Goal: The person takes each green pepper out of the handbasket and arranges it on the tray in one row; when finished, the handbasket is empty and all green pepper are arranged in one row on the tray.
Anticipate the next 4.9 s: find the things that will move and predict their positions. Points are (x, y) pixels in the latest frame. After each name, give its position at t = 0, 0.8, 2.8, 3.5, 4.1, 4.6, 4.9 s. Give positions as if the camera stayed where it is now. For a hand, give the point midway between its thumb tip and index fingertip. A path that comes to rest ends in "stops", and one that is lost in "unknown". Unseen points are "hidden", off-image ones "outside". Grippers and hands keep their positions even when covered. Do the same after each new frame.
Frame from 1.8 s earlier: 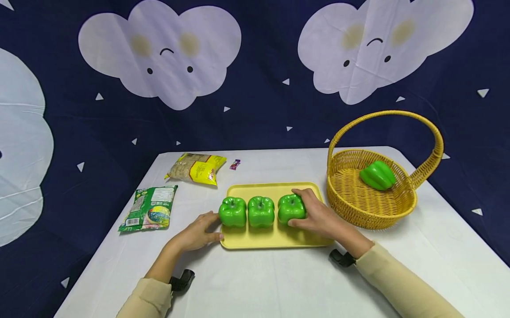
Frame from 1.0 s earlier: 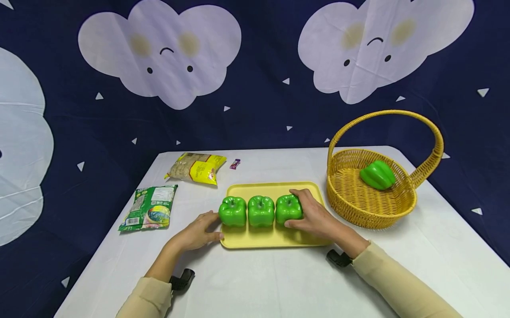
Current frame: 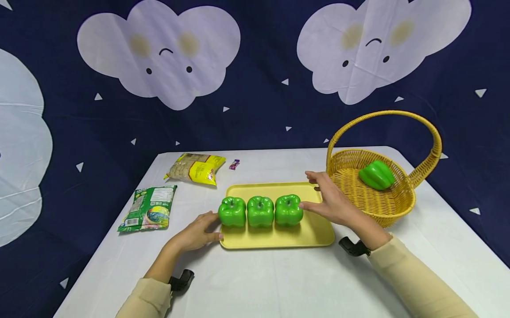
right hand: (304, 189) (333, 162) (367, 155) (370, 162) (370, 165) (366, 166) (363, 171)

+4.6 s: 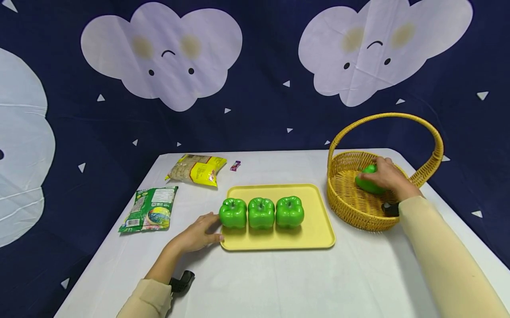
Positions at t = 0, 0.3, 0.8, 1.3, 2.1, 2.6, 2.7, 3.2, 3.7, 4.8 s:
green bell pepper: (370, 179) (369, 181) (368, 181) (367, 175) (366, 159) (362, 162) (362, 163) (353, 177) (343, 193) (321, 212)
right hand: (367, 168) (365, 173) (365, 176) (364, 168) (365, 151) (361, 154) (361, 155) (353, 171) (342, 187) (323, 209)

